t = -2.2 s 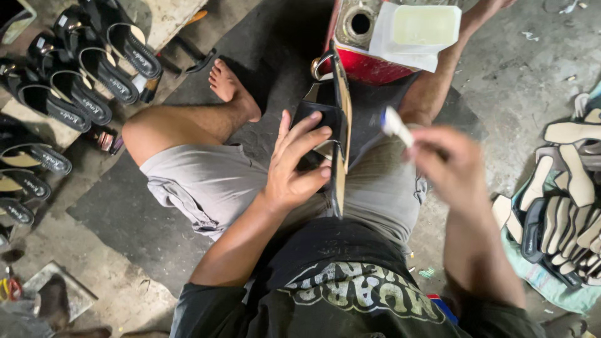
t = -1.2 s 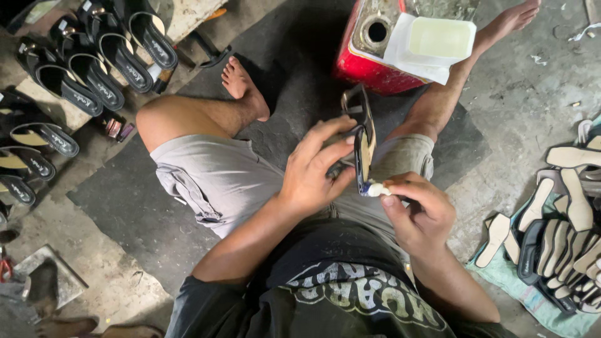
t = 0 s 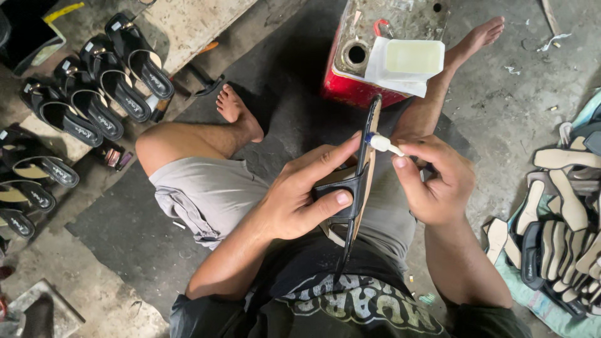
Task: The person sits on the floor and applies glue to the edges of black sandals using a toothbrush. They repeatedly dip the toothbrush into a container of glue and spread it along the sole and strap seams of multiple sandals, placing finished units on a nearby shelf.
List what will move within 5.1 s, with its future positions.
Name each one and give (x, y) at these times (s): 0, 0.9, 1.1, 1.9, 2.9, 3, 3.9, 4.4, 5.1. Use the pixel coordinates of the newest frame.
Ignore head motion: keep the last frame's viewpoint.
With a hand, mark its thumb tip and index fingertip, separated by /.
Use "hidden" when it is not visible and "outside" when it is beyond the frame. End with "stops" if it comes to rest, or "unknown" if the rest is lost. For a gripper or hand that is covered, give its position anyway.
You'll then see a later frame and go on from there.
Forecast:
white toothbrush with blue bristles: (391, 147) (377, 188) (376, 180) (394, 105) (376, 106) (398, 100) (480, 181) (473, 165) (446, 168)
black toe-ring sandal with tan underside: (357, 192) (352, 184) (350, 191) (386, 159) (345, 162) (328, 121) outside outside outside
black toe-ring sandal with tan underside: (141, 56) (141, 56) (141, 56) (141, 56) (141, 56) (141, 56) (141, 56) (141, 56) (133, 81)
left hand: (348, 198)/(355, 136) (338, 179)/(336, 120) (334, 183)/(344, 128) (371, 203)/(319, 145) (323, 159)/(330, 150) (300, 138)/(306, 130) outside (238, 5)/outside (160, 94)/(152, 95)
right hand: (398, 154)/(406, 146) (385, 183)/(390, 178) (388, 180)/(388, 170) (405, 138)/(367, 135) (366, 148)/(366, 126) (378, 129)/(383, 119) (497, 168)/(494, 170) (501, 154)/(501, 157) (471, 145)/(470, 146)

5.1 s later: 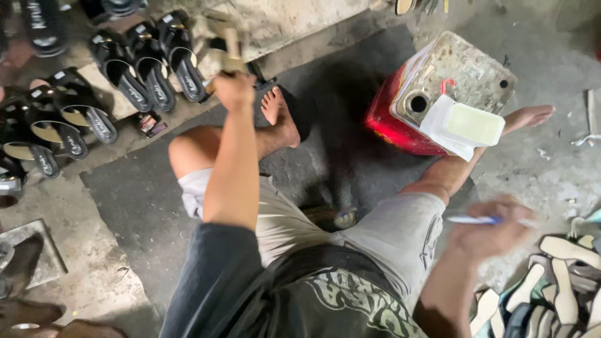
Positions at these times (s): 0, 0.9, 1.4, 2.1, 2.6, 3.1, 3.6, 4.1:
white toothbrush with blue bristles: (488, 221) (423, 240) (483, 160) (455, 203) (433, 217) (441, 241) (435, 242) (423, 267)
black toe-ring sandal with tan underside: (225, 52) (391, 225) (380, 222) (414, 217) (430, 243) (439, 256) (440, 257) (438, 248)
left hand: (239, 70)/(231, 68) (369, 185)/(380, 174) (373, 235)/(365, 183) (387, 253)/(379, 216) (384, 284)/(387, 270) (390, 292)/(396, 289) (391, 293)/(400, 291) (396, 281)/(399, 281)
right hand: (520, 208)/(517, 208) (394, 250)/(397, 254) (490, 175)/(491, 167) (460, 225)/(461, 216) (438, 237)/(441, 227) (451, 257)/(456, 250) (440, 256)/(449, 250) (432, 273)/(438, 271)

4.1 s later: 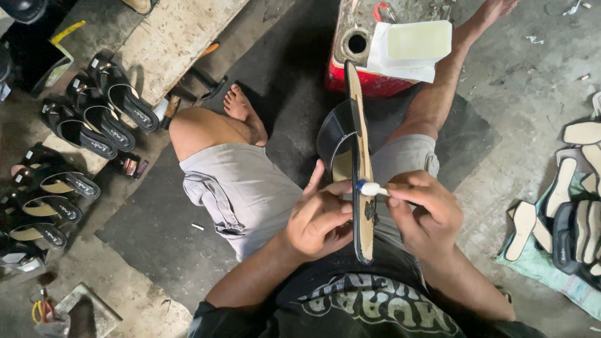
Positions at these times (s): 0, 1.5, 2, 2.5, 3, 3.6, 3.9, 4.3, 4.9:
white toothbrush with blue bristles: (380, 191) (381, 227) (423, 48) (401, 134) (382, 184) (394, 183) (385, 199) (390, 203) (396, 174)
black toe-ring sandal with tan underside: (355, 161) (361, 181) (338, 173) (349, 176) (363, 187) (364, 200) (363, 213) (361, 204) (361, 208)
left hand: (361, 214)/(347, 211) (366, 220)/(343, 164) (327, 182)/(318, 147) (344, 204)/(334, 165) (362, 227)/(356, 187) (362, 234)/(359, 188) (356, 231)/(354, 181) stops
right hand: (392, 193)/(393, 188) (394, 220)/(395, 213) (437, 56)/(435, 50) (415, 150)/(411, 139) (387, 191)/(394, 183) (400, 184)/(407, 180) (397, 189)/(405, 184) (404, 188)/(407, 183) (409, 178)/(410, 172)

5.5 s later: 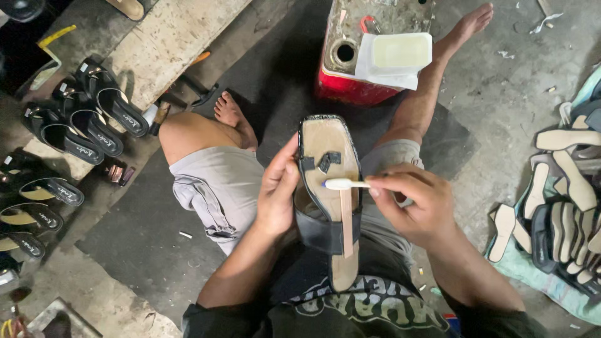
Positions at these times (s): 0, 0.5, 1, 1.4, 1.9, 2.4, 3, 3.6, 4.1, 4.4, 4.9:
white toothbrush with blue bristles: (355, 184) (404, 60) (385, 149) (372, 176) (378, 186) (378, 179) (382, 192) (408, 201) (374, 177) (419, 73) (430, 79)
black toe-ring sandal with tan underside: (331, 199) (335, 214) (349, 203) (353, 206) (355, 208) (356, 207) (358, 211) (323, 144) (317, 123) (318, 140) (318, 142)
left hand: (295, 166)/(302, 139) (311, 162)/(318, 159) (331, 163)/(334, 155) (337, 173)/(340, 161) (339, 175)/(341, 164) (339, 176)/(342, 165) (334, 177)/(340, 153) (260, 136)/(285, 112) (292, 138)/(338, 128) (295, 143)/(332, 143) (301, 146)/(333, 148)
right hand: (376, 185)/(376, 177) (420, 67)/(417, 59) (398, 160)/(396, 151) (382, 176)/(388, 171) (387, 183)/(393, 178) (388, 178)/(394, 174) (393, 190)/(395, 182) (369, 215)/(363, 196) (356, 190)/(361, 171) (431, 81)/(431, 75) (444, 84)/(443, 76)

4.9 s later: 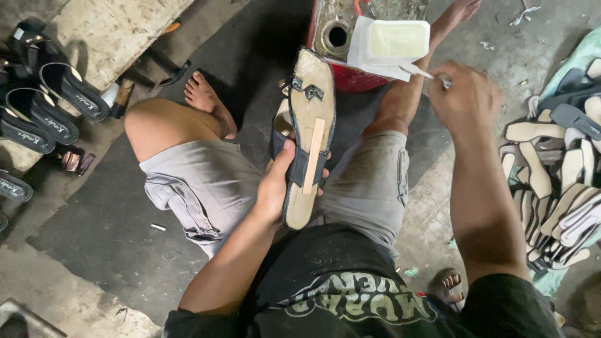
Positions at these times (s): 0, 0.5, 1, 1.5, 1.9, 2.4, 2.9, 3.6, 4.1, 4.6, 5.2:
white toothbrush with blue bristles: (422, 72) (371, 139) (365, 165) (350, 193) (352, 189) (355, 202) (353, 221) (434, 187) (407, 45) (407, 95) (345, 183)
black toe-ring sandal with tan underside: (305, 139) (344, 163) (338, 150) (324, 139) (314, 137) (299, 135) (298, 135) (344, 143) (321, 148) stops
left hand: (287, 143)/(320, 144) (323, 179)/(339, 158) (319, 178)/(339, 149) (306, 169)/(319, 133) (301, 174)/(313, 135) (295, 175)/(294, 130) (284, 164)/(290, 122) (342, 177)/(338, 142) (338, 173)/(304, 124) (334, 161)/(305, 146) (330, 172)/(316, 180)
right hand: (436, 78)/(435, 69) (384, 151)/(387, 143) (377, 164)/(382, 161) (360, 187)/(366, 185) (364, 185)/(369, 180) (373, 204)/(375, 198) (363, 212)/(367, 207) (387, 171)/(404, 168) (420, 58)/(418, 49) (418, 109)/(414, 96) (353, 193)/(354, 183)

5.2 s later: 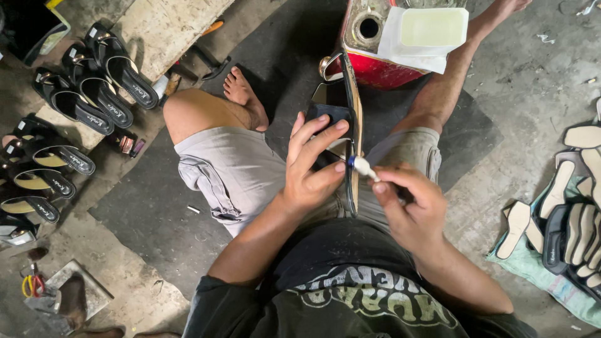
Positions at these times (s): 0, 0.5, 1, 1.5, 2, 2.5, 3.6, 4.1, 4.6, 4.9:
white toothbrush with blue bristles: (368, 171) (376, 190) (386, 184) (406, 136) (402, 162) (384, 192) hidden (426, 74) (410, 105) (340, 154)
black toe-ring sandal with tan underside: (347, 131) (353, 134) (371, 152) (379, 181) (367, 189) (357, 180) (392, 152) (386, 150) (277, 16) outside
left hand: (354, 160)/(339, 164) (352, 158)/(344, 149) (371, 181)/(364, 140) (370, 205)/(374, 148) (363, 192)/(366, 132) (351, 176)/(348, 118) (371, 192)/(334, 148) (338, 141)/(343, 140) (256, 30)/(256, 23) outside
right hand: (376, 182)/(377, 171) (385, 191)/(389, 184) (394, 186)/(399, 179) (416, 148)/(419, 139) (412, 161)/(420, 155) (393, 181)/(398, 177) (401, 135)/(381, 135) (399, 151)/(396, 110) (383, 116)/(390, 121) (324, 165)/(335, 166)

